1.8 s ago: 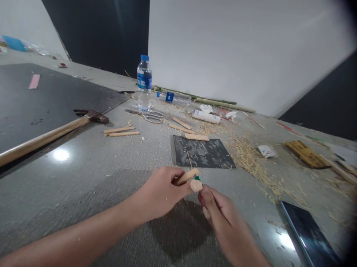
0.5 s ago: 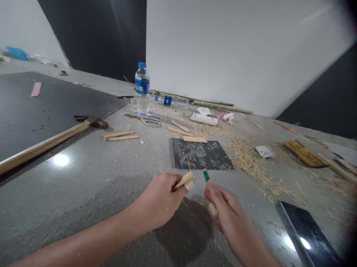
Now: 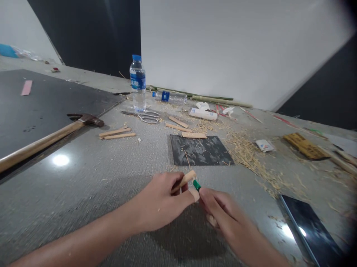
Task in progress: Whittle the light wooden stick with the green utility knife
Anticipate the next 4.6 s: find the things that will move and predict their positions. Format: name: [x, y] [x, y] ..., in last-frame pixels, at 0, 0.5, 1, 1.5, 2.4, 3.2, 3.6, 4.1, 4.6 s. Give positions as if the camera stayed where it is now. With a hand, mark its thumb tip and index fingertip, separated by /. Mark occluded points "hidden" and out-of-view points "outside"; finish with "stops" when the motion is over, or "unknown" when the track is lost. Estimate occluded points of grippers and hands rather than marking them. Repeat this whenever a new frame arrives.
light wooden stick: [185, 180] [186, 179] [185, 181] [187, 181] [187, 181] [187, 181] [189, 178] [186, 184] [202, 183]
green utility knife: [197, 186] [197, 183] [213, 174] [196, 186] [197, 187] [197, 189] [194, 184] [212, 179] [233, 179]
left hand: [197, 191]/[181, 198] [195, 190]/[177, 195] [196, 193]/[178, 201] [198, 193]/[180, 200] [198, 196]/[181, 202] [203, 196]/[184, 202] [197, 189]/[181, 197] [188, 180]/[187, 194] [196, 184]/[177, 199]
right hand: [199, 188]/[207, 214] [199, 184]/[204, 209] [212, 177]/[218, 204] [198, 188]/[200, 213] [198, 188]/[201, 217] [199, 193]/[200, 221] [199, 187]/[206, 212] [206, 181]/[213, 205] [218, 173]/[214, 184]

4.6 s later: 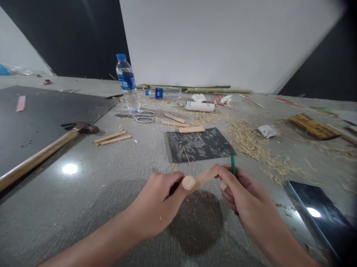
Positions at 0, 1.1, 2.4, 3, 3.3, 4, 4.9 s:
light wooden stick: [202, 179] [191, 171] [192, 172] [191, 173] [198, 182] [199, 182] [187, 166]
green utility knife: [234, 172] [205, 200] [224, 193] [220, 194] [249, 155] [251, 155] [227, 178]
left hand: [194, 181]/[177, 199] [187, 167]/[177, 195] [187, 168]/[180, 197] [187, 167]/[178, 197] [194, 175]/[182, 206] [192, 174]/[183, 206] [194, 173]/[195, 172]
right hand: [217, 167]/[216, 178] [199, 199]/[189, 195] [211, 188]/[203, 187] [208, 195]/[199, 194] [242, 151]/[237, 151] [240, 157]/[235, 158] [207, 172]/[206, 181]

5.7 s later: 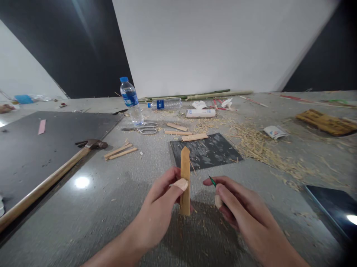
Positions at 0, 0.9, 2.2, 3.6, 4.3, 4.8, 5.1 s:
light wooden stick: [185, 181] [186, 186] [190, 187] [195, 178] [201, 182] stops
green utility knife: [215, 185] [212, 185] [221, 198] [216, 205] [241, 174] [217, 207] [218, 209]
left hand: [187, 180]/[191, 185] [188, 179]/[191, 194] [190, 178]/[194, 198] [187, 181]/[181, 206] [191, 181]/[190, 210] [192, 181]/[185, 208] [192, 182]/[186, 210]
right hand: [215, 184]/[205, 185] [213, 190]/[207, 184] [206, 197]/[205, 207] [210, 206]/[203, 201] [232, 171]/[230, 172] [209, 207]/[206, 208] [213, 201]/[209, 202]

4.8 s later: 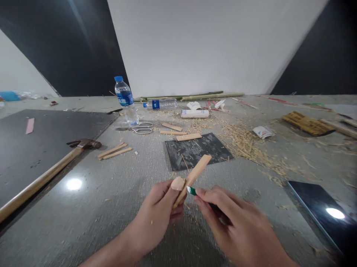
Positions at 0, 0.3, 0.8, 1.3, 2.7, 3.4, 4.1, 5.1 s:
light wooden stick: [192, 177] [192, 178] [193, 180] [196, 180] [206, 188] [187, 187] [187, 190] [193, 187]
green utility knife: [208, 202] [209, 204] [224, 193] [211, 204] [233, 174] [214, 197] [221, 194] [217, 173]
left hand: [184, 178]/[177, 204] [184, 180]/[178, 206] [184, 177]/[180, 204] [186, 180]/[178, 208] [193, 197]/[182, 218] [186, 182]/[179, 206] [185, 179]/[180, 209] [189, 191]/[189, 194]
right hand: [200, 202]/[197, 203] [204, 197]/[200, 198] [211, 191]/[207, 191] [206, 205]/[200, 206] [219, 171]/[219, 184] [210, 201]/[201, 199] [211, 192]/[206, 190] [213, 171]/[210, 182]

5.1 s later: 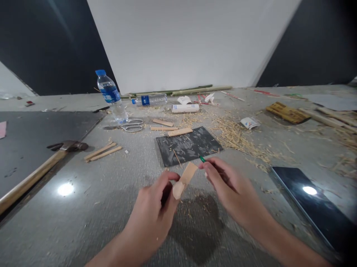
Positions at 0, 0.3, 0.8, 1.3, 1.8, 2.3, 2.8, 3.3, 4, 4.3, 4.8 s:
light wooden stick: [185, 180] [171, 177] [176, 182] [173, 180] [172, 180] [176, 183] [171, 184] [172, 182] [174, 184] [174, 189] [177, 181]
green utility knife: [208, 165] [195, 179] [190, 185] [187, 180] [192, 184] [191, 188] [193, 178] [194, 184] [191, 188] [199, 190] [197, 194]
left hand: [181, 185]/[181, 188] [167, 179]/[173, 189] [185, 192]/[173, 201] [182, 181]/[171, 198] [185, 189]/[169, 201] [187, 197]/[170, 204] [181, 187]/[163, 203] [181, 190]/[164, 203] [184, 195]/[177, 204] [174, 181]/[179, 201] [186, 187]/[182, 202]
right hand: [203, 163]/[201, 174] [191, 183]/[193, 195] [186, 189]/[193, 207] [192, 178]/[196, 197] [191, 184]/[202, 208] [190, 188]/[200, 211] [194, 178]/[201, 199] [192, 186]/[203, 208] [189, 193]/[186, 208] [192, 189]/[187, 184] [190, 195]/[190, 201]

